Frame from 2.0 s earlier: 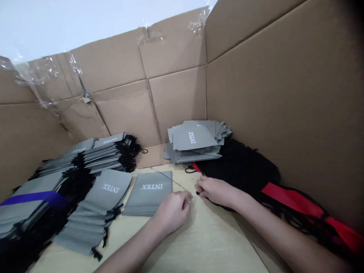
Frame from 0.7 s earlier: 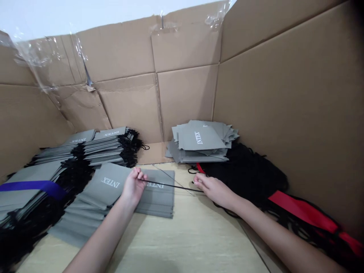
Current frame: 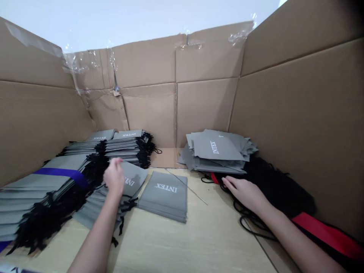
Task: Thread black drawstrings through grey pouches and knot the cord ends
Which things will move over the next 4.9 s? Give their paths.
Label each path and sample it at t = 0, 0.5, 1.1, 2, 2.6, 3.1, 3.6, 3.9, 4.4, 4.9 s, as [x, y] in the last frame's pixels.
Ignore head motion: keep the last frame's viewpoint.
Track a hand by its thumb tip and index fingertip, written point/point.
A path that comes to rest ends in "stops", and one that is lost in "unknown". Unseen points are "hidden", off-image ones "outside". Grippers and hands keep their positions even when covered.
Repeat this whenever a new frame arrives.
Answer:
long threading needle: [187, 187] [180, 180] [181, 182] [181, 182] [182, 182] [186, 186] [187, 190] [188, 191] [190, 198] [208, 217]
black drawstring: [147, 189] [117, 191] [117, 187] [118, 184] [122, 182] [121, 179] [120, 179] [121, 180] [125, 185] [134, 191]
left hand: [119, 162]/[123, 163] [165, 177]/[162, 186] [158, 166]/[160, 168] [157, 167]/[159, 167] [160, 167]/[162, 174] [161, 174]/[164, 177] [162, 178]/[166, 177] [159, 165]/[160, 172] [161, 166]/[161, 175] [178, 181]/[178, 191]
right hand: [226, 180]/[226, 187] [190, 189]/[191, 189] [200, 193]/[197, 193] [204, 192]/[198, 194] [205, 190]/[200, 193] [211, 188]/[207, 196] [210, 187]/[206, 193] [210, 190]/[204, 195] [206, 196]/[196, 194] [184, 212]/[174, 203]

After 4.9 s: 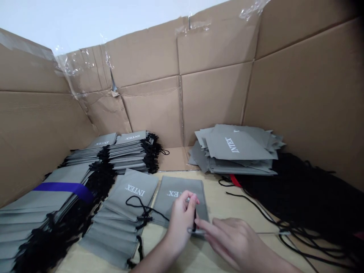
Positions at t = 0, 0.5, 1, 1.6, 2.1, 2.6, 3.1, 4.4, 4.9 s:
grey INTEX pouch: [177, 194] [177, 194] [177, 194] [177, 194] [177, 194] [177, 194] [177, 194] [186, 201] [187, 203]
long threading needle: [239, 233] [248, 234] [271, 218] [275, 211] [266, 217] [266, 220] [265, 224] [268, 230] [241, 230]
black drawstring: [146, 207] [151, 211] [171, 215] [220, 199] [249, 202] [245, 201] [247, 202] [246, 203] [242, 206]
left hand: [198, 192]/[197, 202] [209, 203]/[208, 215] [188, 193]/[191, 195] [213, 242]/[211, 226] [204, 223]/[210, 225] [201, 224]/[209, 226] [206, 217]/[210, 219] [208, 229]/[217, 231] [205, 230]/[214, 233]
right hand: [211, 232]/[195, 220] [208, 243]/[199, 229] [230, 205]/[223, 199] [229, 201]/[222, 200] [220, 214]/[217, 213] [223, 219]/[225, 225] [223, 224]/[222, 227] [226, 230]/[223, 238] [229, 228]/[224, 235]

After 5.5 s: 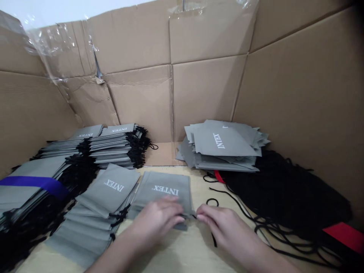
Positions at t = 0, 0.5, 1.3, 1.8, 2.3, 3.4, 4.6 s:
grey INTEX pouch: [165, 193] [168, 187] [182, 191] [183, 191] [182, 189] [182, 189] [208, 159]
long threading needle: [185, 215] [174, 196] [180, 198] [178, 198] [178, 199] [177, 194] [212, 144]
black drawstring: [212, 216] [209, 217] [207, 215] [208, 214] [207, 212] [207, 211] [221, 202]
left hand: [181, 221]/[186, 214] [157, 193]/[158, 193] [155, 191]/[157, 191] [156, 197]/[153, 189] [157, 194]/[154, 197] [139, 176]/[140, 182] [192, 217]/[204, 218]
right hand: [201, 214]/[199, 225] [208, 200]/[204, 207] [206, 197]/[208, 205] [206, 197]/[207, 204] [208, 197]/[207, 203] [208, 193]/[208, 199] [241, 165]/[238, 167]

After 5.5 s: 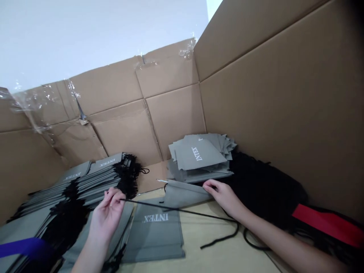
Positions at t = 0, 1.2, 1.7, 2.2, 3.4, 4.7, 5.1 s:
grey INTEX pouch: [187, 194] [172, 206] [174, 203] [174, 203] [167, 219] [152, 217] [151, 219]
long threading needle: [182, 187] [176, 210] [175, 209] [176, 212] [171, 225] [208, 208] [210, 208]
black drawstring: [226, 236] [220, 243] [217, 244] [214, 244] [213, 231] [211, 245] [215, 245]
black drawstring: [173, 209] [94, 234] [94, 234] [93, 235] [95, 237] [123, 217] [118, 224]
left hand: [113, 193]/[106, 196] [144, 214]/[145, 219] [139, 208]/[141, 217] [141, 211]/[143, 211] [147, 236]/[138, 245] [135, 229]/[127, 240] [135, 230]/[128, 243]
right hand: [204, 185]/[204, 191] [194, 202]/[198, 208] [197, 205]/[197, 207] [199, 207]/[196, 210] [198, 194]/[198, 196] [190, 203]/[184, 194] [183, 215]/[190, 222]

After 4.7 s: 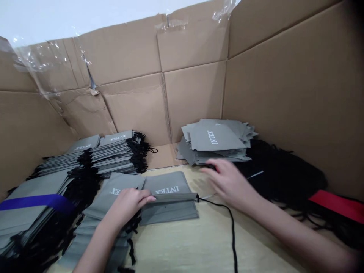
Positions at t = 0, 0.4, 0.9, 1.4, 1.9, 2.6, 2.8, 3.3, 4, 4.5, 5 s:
grey INTEX pouch: [169, 189] [168, 190] [173, 193] [171, 192] [174, 193] [183, 196] [183, 196] [184, 198] [178, 189] [181, 186] [189, 186]
long threading needle: [230, 185] [233, 186] [235, 188] [234, 184] [233, 184] [237, 185] [240, 186] [243, 191] [238, 190] [234, 192] [234, 193]
black drawstring: [230, 216] [233, 216] [235, 219] [231, 220] [222, 217] [219, 221] [220, 223] [217, 221] [213, 214] [213, 212] [217, 208]
black drawstring: [142, 186] [137, 191] [127, 202] [128, 201] [127, 199] [129, 197] [129, 198] [127, 198] [128, 200] [131, 199] [137, 199]
left hand: [155, 196]/[146, 205] [154, 198]/[146, 207] [174, 213]/[187, 205] [187, 201]/[187, 205] [185, 197]/[188, 202] [186, 192]/[180, 205] [185, 191]/[179, 205] [187, 194]/[186, 203] [181, 194]/[177, 195] [182, 194]/[176, 192] [183, 195]/[186, 196]
right hand: [211, 179]/[203, 172] [203, 189]/[208, 196] [214, 184]/[207, 182] [220, 189]/[215, 193] [221, 186]/[211, 190] [222, 188]/[209, 189] [222, 188]/[210, 187] [222, 192]/[207, 188] [219, 192]/[207, 189] [217, 189]/[208, 189] [221, 191]/[211, 188]

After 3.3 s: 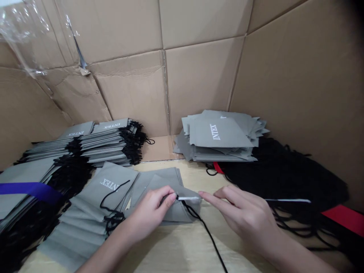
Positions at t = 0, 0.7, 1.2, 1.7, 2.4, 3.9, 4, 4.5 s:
grey INTEX pouch: [173, 199] [168, 187] [172, 186] [179, 187] [183, 207] [192, 213] stops
long threading needle: [243, 199] [237, 197] [233, 200] [233, 203] [238, 203] [243, 206] [242, 205] [247, 205]
black drawstring: [207, 230] [204, 219] [204, 219] [209, 217] [207, 231] [214, 241] [214, 241] [216, 243]
black drawstring: [108, 196] [109, 196] [112, 197] [115, 199] [113, 198] [115, 199] stops
left hand: [176, 195]/[175, 204] [171, 193]/[167, 194] [171, 195]/[165, 191] [171, 197]/[175, 199] [164, 194]/[171, 206] [164, 199]/[173, 203] [163, 198]/[173, 202] [166, 198]/[174, 207]
right hand: [217, 197]/[201, 191] [214, 196]/[201, 191] [212, 194]/[201, 192] [217, 197]/[205, 193] [223, 200]/[206, 196] [227, 204]/[207, 200] stops

